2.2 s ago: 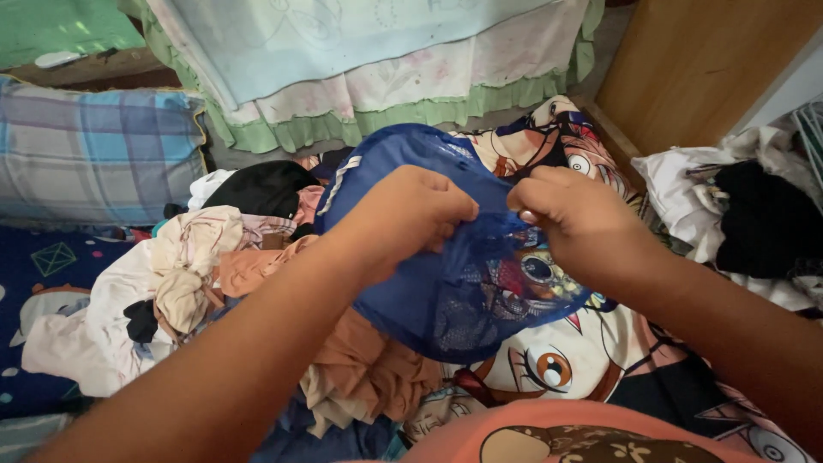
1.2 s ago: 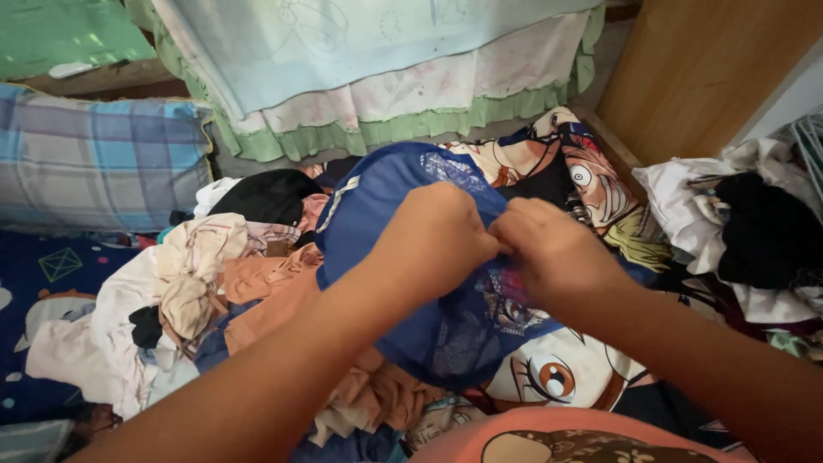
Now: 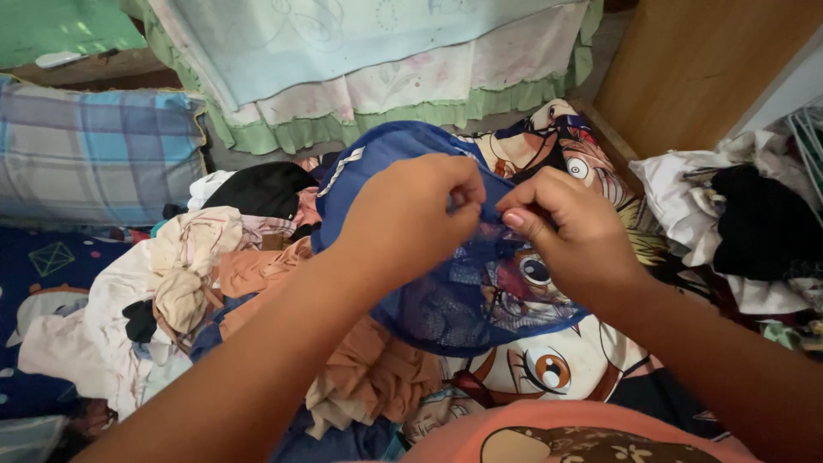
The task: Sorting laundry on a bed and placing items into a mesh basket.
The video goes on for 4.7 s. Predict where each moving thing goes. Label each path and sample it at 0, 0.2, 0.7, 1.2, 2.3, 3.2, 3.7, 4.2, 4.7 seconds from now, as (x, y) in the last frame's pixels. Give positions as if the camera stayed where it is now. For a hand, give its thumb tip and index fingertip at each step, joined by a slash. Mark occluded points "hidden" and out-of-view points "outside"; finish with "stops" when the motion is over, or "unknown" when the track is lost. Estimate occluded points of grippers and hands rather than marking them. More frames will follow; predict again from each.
blue mesh pop-up basket: (444, 257) (445, 261) (438, 239) (434, 240) (449, 243) (444, 241) (534, 197) (500, 245) (518, 245)
left hand: (476, 215)/(473, 197) (500, 222)/(486, 209) (416, 198)/(411, 194) (420, 208)/(417, 200) (371, 198)/(353, 161) (423, 195)/(423, 193) (472, 164)/(469, 157) (479, 138)/(464, 84) (410, 153)/(412, 149)
right hand: (506, 220)/(508, 213) (509, 214)/(518, 201) (537, 233)/(545, 213) (508, 222)/(508, 214) (557, 212)/(552, 204) (605, 218)/(617, 189) (683, 133)/(675, 118) (608, 195)/(573, 177) (631, 265)/(621, 254)

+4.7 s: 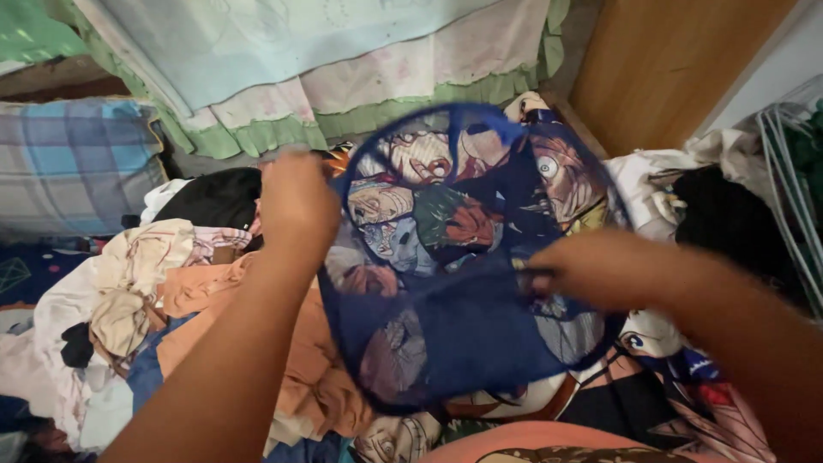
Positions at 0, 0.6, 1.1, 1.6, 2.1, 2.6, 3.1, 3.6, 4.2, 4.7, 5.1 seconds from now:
blue mesh pop-up basket: (469, 257) (462, 250) (446, 238) (427, 236) stops
peach-orange garment: (289, 334) (289, 334) (289, 334) (289, 334) (281, 311) (249, 299) (219, 239) (376, 99) (446, 314) stops
left hand: (315, 182)/(320, 178) (343, 189)/(351, 178) (354, 180)/(339, 154) (237, 318)/(231, 299) (150, 373)/(147, 350) (164, 345)/(146, 300) (187, 270)/(180, 219) (222, 126)/(260, 90) (391, 205)/(394, 183) (229, 232)/(233, 222) (252, 308)/(251, 291)
right hand: (538, 296)/(535, 282) (522, 301)/(513, 287) (475, 292)/(445, 219) (270, 381)/(240, 340) (290, 332)/(304, 275) (221, 305)/(232, 298) (172, 260)/(200, 183) (342, 148)/(346, 62) (460, 240)/(462, 233) (272, 296)/(258, 252) (247, 290)/(245, 242)

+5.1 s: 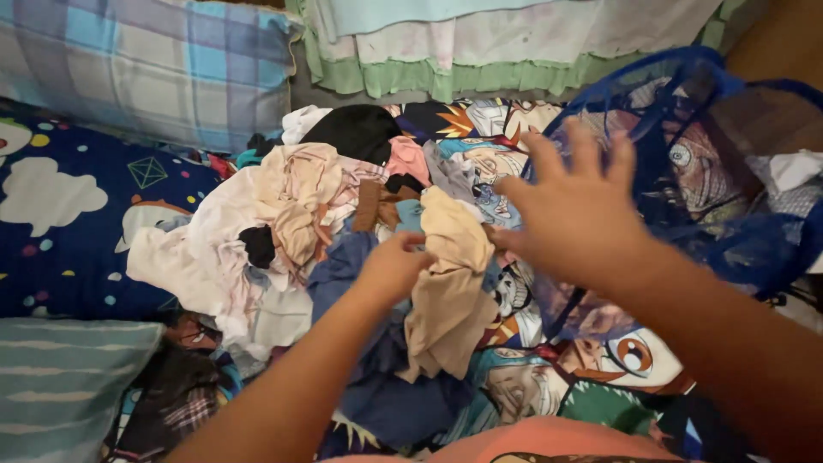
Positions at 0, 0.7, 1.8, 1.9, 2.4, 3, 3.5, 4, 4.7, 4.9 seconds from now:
beige garment: (447, 283) (467, 266) (774, 100) (806, 96) (621, 258) stops
teal-blue garment: (408, 219) (408, 219) (408, 219) (408, 219) (408, 219) (408, 219) (463, 255) (426, 245) (719, 138) outside
left hand: (431, 259)/(420, 241) (374, 284)/(361, 250) outside outside (695, 181)/(651, 174) (412, 213)/(397, 199) (377, 266)/(363, 249) (381, 211)/(400, 233) (731, 60)/(743, 91) (818, 68)/(790, 73)
right hand: (497, 248)/(498, 196) (467, 256)/(481, 248) outside outside (708, 212)/(720, 178) (470, 237)/(461, 195) (449, 270)/(460, 246) (472, 201)/(451, 192) (812, 102)/(821, 45) outside

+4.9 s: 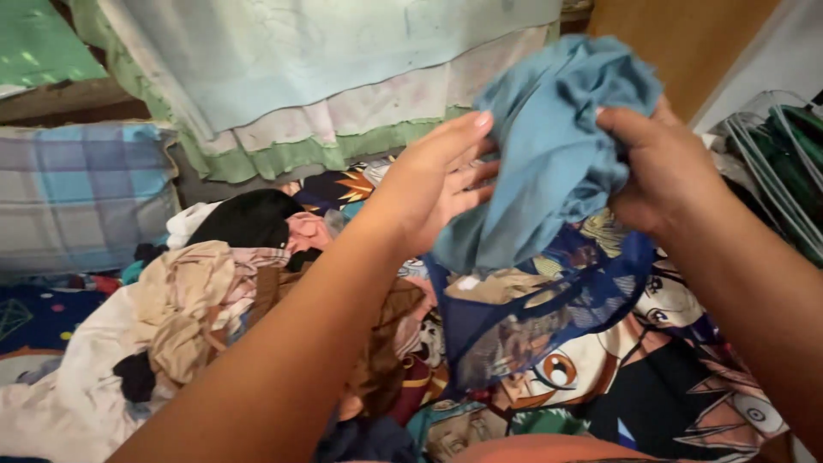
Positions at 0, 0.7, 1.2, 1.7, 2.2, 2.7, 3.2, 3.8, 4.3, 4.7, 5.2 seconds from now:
teal-blue garment: (559, 148) (433, 258) (433, 258) (433, 258) (433, 258) (433, 258) (433, 258) (433, 258) hidden hidden hidden
navy blue garment: (366, 435) (366, 435) (366, 435) (315, 387) (259, 343) (274, 320) (337, 236) (505, 193) (344, 281) stops
brown and white clothes bundle: (379, 334) (379, 334) (379, 334) (379, 334) (379, 334) (379, 334) (379, 334) (379, 334) (379, 334) (379, 334) (304, 302)
left hand: (479, 123)/(492, 122) (339, 236)/(347, 229) (222, 334)/(232, 331) (201, 351)/(212, 346) (266, 391)/(265, 339) (197, 265)/(239, 260) (284, 230)/(296, 231) (452, 163)/(454, 160) (325, 230)/(331, 219) (203, 347)/(210, 332) (198, 334)/(206, 318)
right hand: (590, 119)/(599, 77) (403, 252)/(391, 204) (305, 343)/(306, 303) (298, 336)/(293, 319) (176, 239)/(162, 247) (313, 329)/(330, 263) (370, 193)/(361, 142) (565, 170)/(558, 141) (436, 178)/(429, 148) (306, 316)/(305, 269) (303, 283)/(307, 287)

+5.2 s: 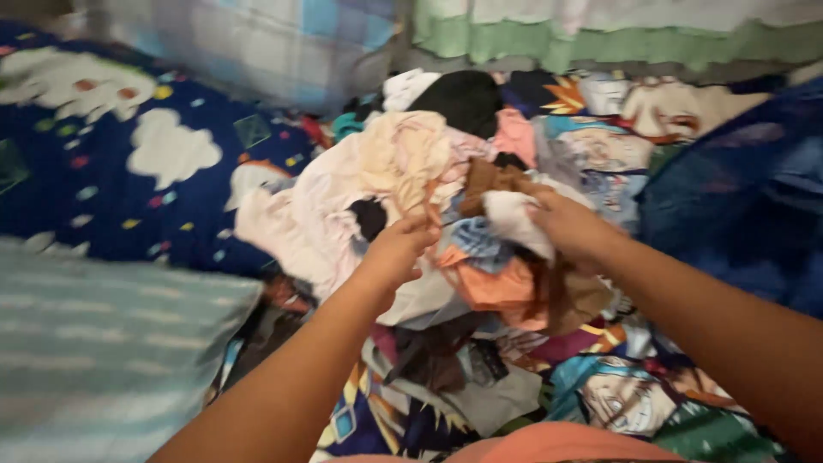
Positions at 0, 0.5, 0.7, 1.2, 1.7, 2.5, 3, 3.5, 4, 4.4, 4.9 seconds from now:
brown and white clothes bundle: (534, 238) (615, 189) (561, 269) (648, 207) outside (779, 234) stops
light blue and orange clothes bundle: (489, 264) (489, 264) (489, 264) (489, 264) (489, 264) (489, 264) (489, 264) (498, 279) (487, 287) (487, 309) (550, 237)
left hand: (440, 235)/(434, 218) (525, 256)/(529, 221) (537, 208)/(559, 216) (682, 73)/(691, 73) outside/(804, 168) outside (517, 259)/(502, 237) (441, 284)/(433, 265) (472, 270)/(453, 244) (462, 306)/(453, 295) (539, 276)/(516, 191)
right hand: (526, 214)/(521, 219) (780, 97)/(688, 97) (711, 170)/(676, 149) outside outside outside (568, 264)/(564, 211) (506, 260)/(513, 251) (506, 262)/(503, 252) (490, 321)/(500, 299) (571, 255)/(592, 239)

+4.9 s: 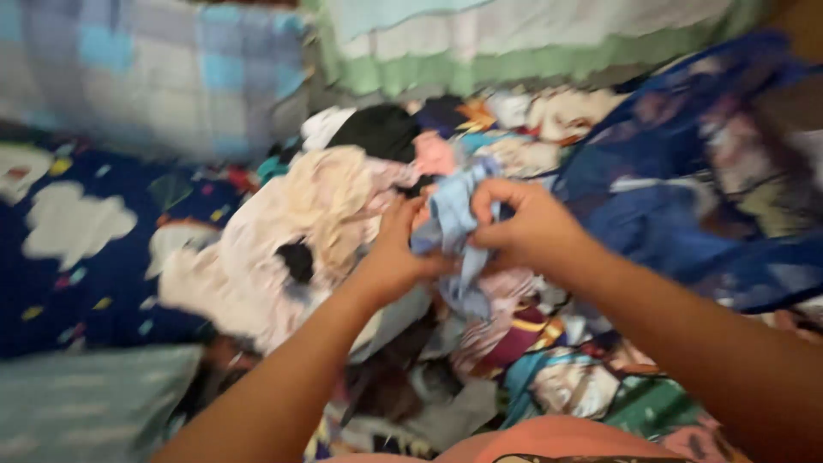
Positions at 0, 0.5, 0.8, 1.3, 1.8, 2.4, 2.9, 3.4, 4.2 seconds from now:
light blue and orange clothes bundle: (457, 231) outside outside (791, 210) stops
cream and pink plaid clothes bundle: (332, 206) (332, 206) (332, 206) (332, 206) (332, 206) (358, 186) (354, 198) (390, 207) outside
left hand: (457, 270)/(423, 195) outside outside (741, 157)/(723, 130) (467, 202)/(444, 181) (383, 233)/(357, 180) (343, 237)/(351, 212) (368, 219)/(361, 164) outside
right hand: (476, 245)/(490, 226) outside outside (809, 174)/(786, 166) (559, 203)/(533, 176) (355, 167)/(367, 129) (353, 215)/(346, 162) (379, 197)/(374, 183) outside

